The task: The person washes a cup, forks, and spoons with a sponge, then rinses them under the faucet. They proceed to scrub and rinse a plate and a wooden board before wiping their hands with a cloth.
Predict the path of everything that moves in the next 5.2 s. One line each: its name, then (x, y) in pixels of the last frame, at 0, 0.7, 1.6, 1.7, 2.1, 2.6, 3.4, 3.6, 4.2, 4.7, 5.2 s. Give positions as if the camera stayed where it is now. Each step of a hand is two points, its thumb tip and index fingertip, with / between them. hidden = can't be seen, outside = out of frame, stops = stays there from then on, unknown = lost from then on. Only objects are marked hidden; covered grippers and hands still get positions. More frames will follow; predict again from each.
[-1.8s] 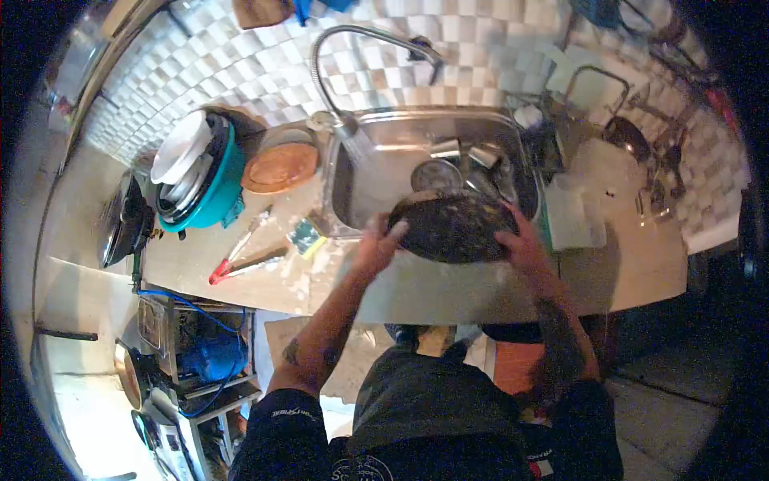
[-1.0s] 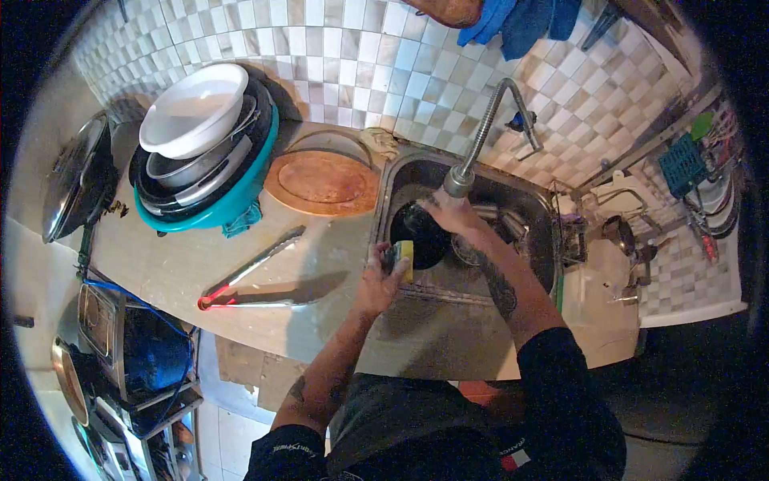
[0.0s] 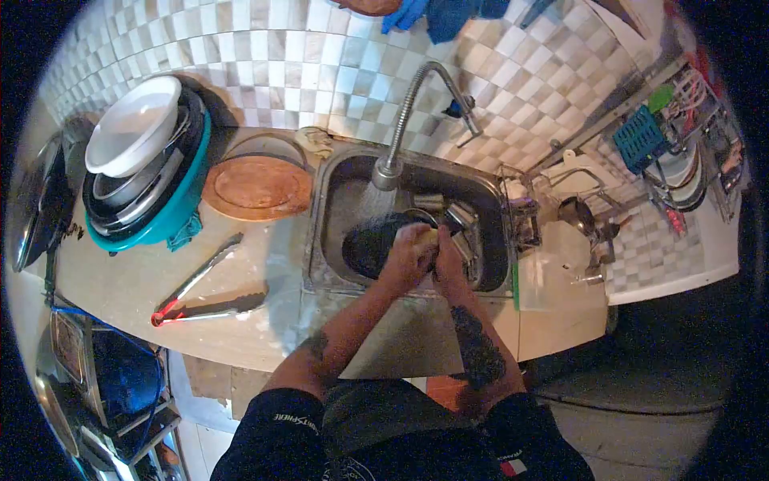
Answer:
black oval sizzling plate: (382, 245) (423, 241) (435, 258) (443, 264) (469, 262) (453, 252) (453, 222) (453, 234) stops
yellow and green sponge: (427, 244) (421, 215) (563, 279) (542, 271) (561, 285) (439, 225) (451, 243) (410, 210) (456, 222) (420, 216) (417, 213)
left hand: (430, 246)/(434, 235) (419, 214)/(411, 209) (548, 284)/(551, 280) (537, 290)/(537, 286) (559, 287)/(558, 280) (435, 234)/(434, 222) (445, 254)/(439, 241) (419, 225)/(412, 215) (444, 229)/(451, 216) (417, 224)/(415, 212) (409, 224)/(411, 210)
right hand: (444, 229)/(427, 231) (456, 225)/(452, 218) (449, 296)/(455, 276) (455, 305)/(460, 284) (476, 297)/(491, 281) (480, 241)/(464, 233) (474, 234)/(477, 211) (474, 238)/(470, 218) (487, 231)/(487, 211) (486, 225)/(477, 220) (478, 230)/(473, 218)

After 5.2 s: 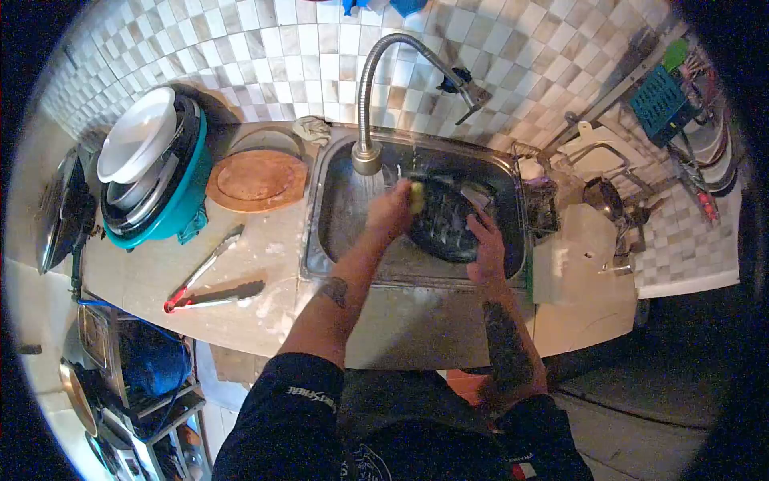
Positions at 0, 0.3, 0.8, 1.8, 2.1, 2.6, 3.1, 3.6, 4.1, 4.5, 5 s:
black oval sizzling plate: (441, 219) (434, 220) (398, 219) (366, 190) stops
yellow and green sponge: (416, 197) (445, 247) (387, 241) (304, 260) (265, 267) stops
oval wooden board: (257, 180) (257, 180) (257, 180) (257, 178) (352, 194) (434, 227) (381, 206) (347, 183) (411, 176) (361, 203) (361, 202)
left hand: (406, 209)/(407, 194) (438, 251)/(438, 237) (383, 245)/(383, 240) (279, 262)/(282, 253) (291, 241)/(291, 234) (390, 187)/(382, 187) (352, 191)/(346, 186) (321, 201)/(320, 199) (372, 199)/(360, 203) (358, 209)/(352, 192) (352, 243)/(351, 216)
right hand: (471, 214)/(468, 200) (475, 218)/(471, 206) (435, 240)/(437, 205) (292, 174)/(292, 183) (402, 201)/(399, 191) (482, 238)/(476, 231) (438, 196)/(440, 190) (376, 171)/(361, 175) (435, 176)/(442, 150) (423, 177)/(426, 164) (475, 104)/(444, 98)

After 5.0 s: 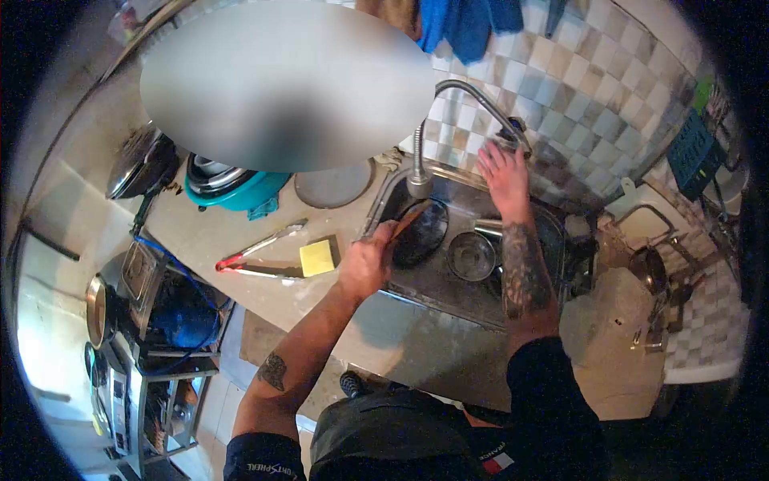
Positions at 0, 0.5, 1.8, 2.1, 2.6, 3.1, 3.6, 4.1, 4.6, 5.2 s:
yellow and green sponge: (316, 259) (316, 259) (316, 259) (316, 259) (316, 259) (316, 259) (316, 259) (312, 202) (402, 196) (424, 223)
oval wooden board: (408, 220) (403, 288) (195, 422) (183, 408) hidden hidden hidden hidden hidden hidden
round gray plate: (333, 180) (333, 180) (333, 180) (333, 180) (333, 180) (333, 180) (333, 180) (332, 174) (396, 221) (456, 247)
left hand: (390, 248)/(393, 225) (375, 318)/(367, 307) (199, 429)/(200, 431) (187, 413)/(189, 415) (222, 444)/(227, 443) (189, 417)/(193, 426) (251, 318)/(245, 308) (321, 203)/(309, 195) (403, 209)/(399, 202) (444, 230)/(443, 223)
right hand: (522, 150)/(497, 143) (502, 225)/(479, 209) (225, 347)/(230, 343) (219, 320)/(224, 328) (210, 356)/(214, 353) (228, 365)/(223, 358) (333, 325)/(341, 304) (361, 182)/(370, 182) (439, 224)/(435, 224) (495, 245)/(491, 249)

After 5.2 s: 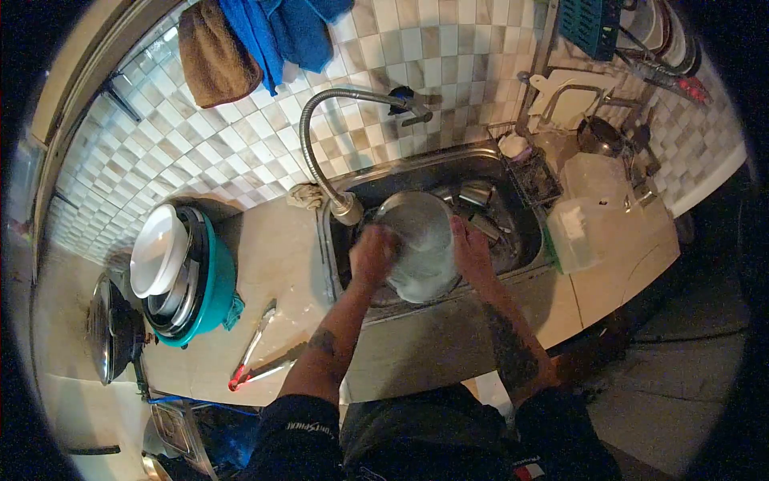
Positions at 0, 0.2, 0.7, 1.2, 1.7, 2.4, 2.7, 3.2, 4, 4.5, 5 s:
yellow and green sponge: (375, 238) (387, 241) (416, 250) (434, 255) (455, 260) (445, 274) (439, 275) (430, 276) (415, 277) (398, 274) (392, 234)
round gray plate: (416, 247) (407, 234) (440, 230) (411, 238) (423, 229) (441, 227) (421, 233) (448, 237) (442, 243) (420, 250) (410, 283)
left hand: (396, 234)/(391, 229) (429, 230)/(424, 220) (422, 251)/(421, 223) (439, 245)/(438, 211) (445, 271)/(447, 235) (438, 271)/(443, 236) (459, 249)/(459, 215) (435, 276)/(440, 240) (414, 276)/(424, 251) (401, 285)/(411, 257) (407, 263)/(405, 237)
right hand: (450, 220)/(448, 223) (453, 214)/(448, 212) (476, 214)/(468, 214) (459, 215)/(452, 222) (472, 213)/(460, 216) (483, 210)/(474, 208) (470, 219)/(464, 210) (484, 220)/(477, 216) (482, 230)/(479, 223) (476, 228)/(465, 233) (468, 249)/(466, 247)

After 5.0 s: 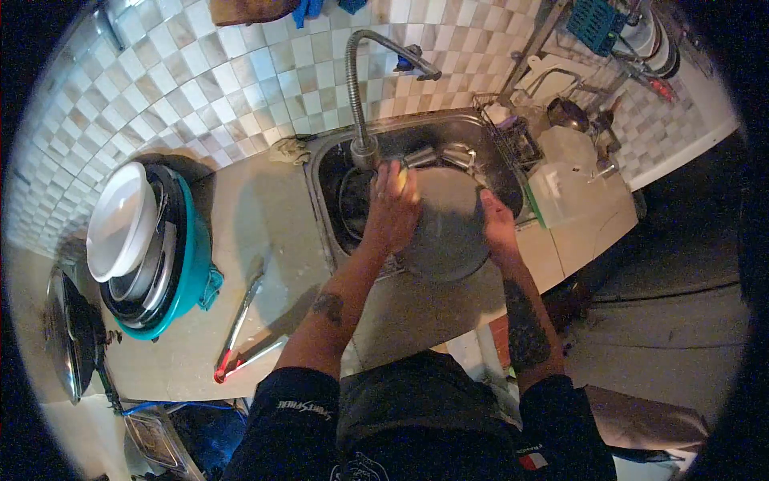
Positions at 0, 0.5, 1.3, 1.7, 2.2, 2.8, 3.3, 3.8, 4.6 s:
yellow and green sponge: (404, 183) (396, 210) (355, 199) (345, 236) (348, 227) (398, 188) (382, 205) (354, 234) (554, 195)
round gray plate: (442, 224) (446, 223) (410, 202) (382, 194) (396, 179) (413, 198) (406, 199) (371, 194) (376, 198)
left hand: (424, 209)/(425, 183) (411, 234)/(412, 206) (390, 188)/(382, 190) (376, 218)/(367, 218) (385, 210)/(366, 209) (423, 206)/(418, 189) (408, 235)/(405, 214) (373, 223)/(366, 215) (556, 169)/(550, 161)
right hand: (484, 195)/(476, 195) (488, 202)/(480, 201) (452, 171)/(445, 172) (426, 197)/(421, 192) (436, 181)/(429, 188) (460, 190)/(453, 185) (446, 189)/(441, 182) (404, 193)/(403, 194) (509, 194)/(501, 193)

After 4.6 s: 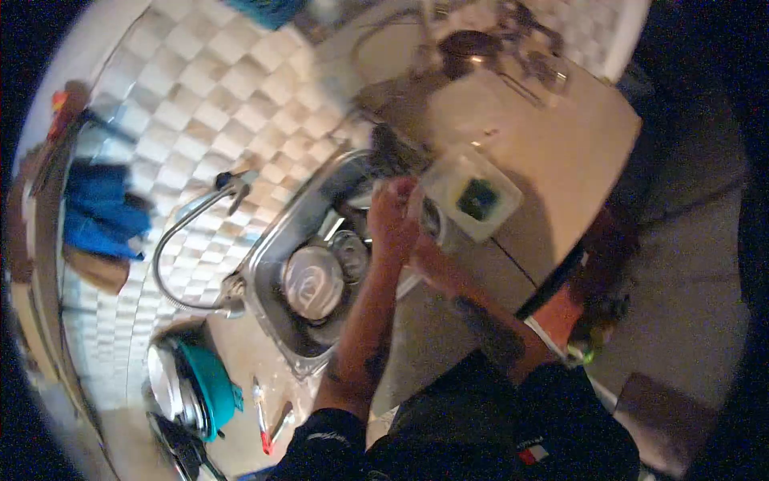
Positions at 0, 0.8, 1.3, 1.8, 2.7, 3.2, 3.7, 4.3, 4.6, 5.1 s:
metal faucet lever: (237, 200) (257, 193) (253, 192) (253, 192) (253, 192) (253, 192) (253, 192) (253, 192) (253, 192) (244, 193)
left hand: (410, 194)/(400, 188) (259, 294)/(260, 293) (262, 295)/(256, 287) (249, 289)/(255, 290) (260, 285)/(259, 278) (279, 328)/(268, 317) (257, 301)/(266, 298) (239, 308)/(244, 296) (254, 269)/(259, 261) (279, 291)/(282, 286)
right hand: (395, 241)/(391, 242) (258, 209)/(265, 184) (265, 288)/(263, 291) (251, 329)/(247, 316) (234, 370)/(235, 361) (249, 323)/(248, 316) (273, 319)/(262, 306) (262, 277)/(261, 279) (254, 265)/(258, 267) (228, 194)/(233, 213)

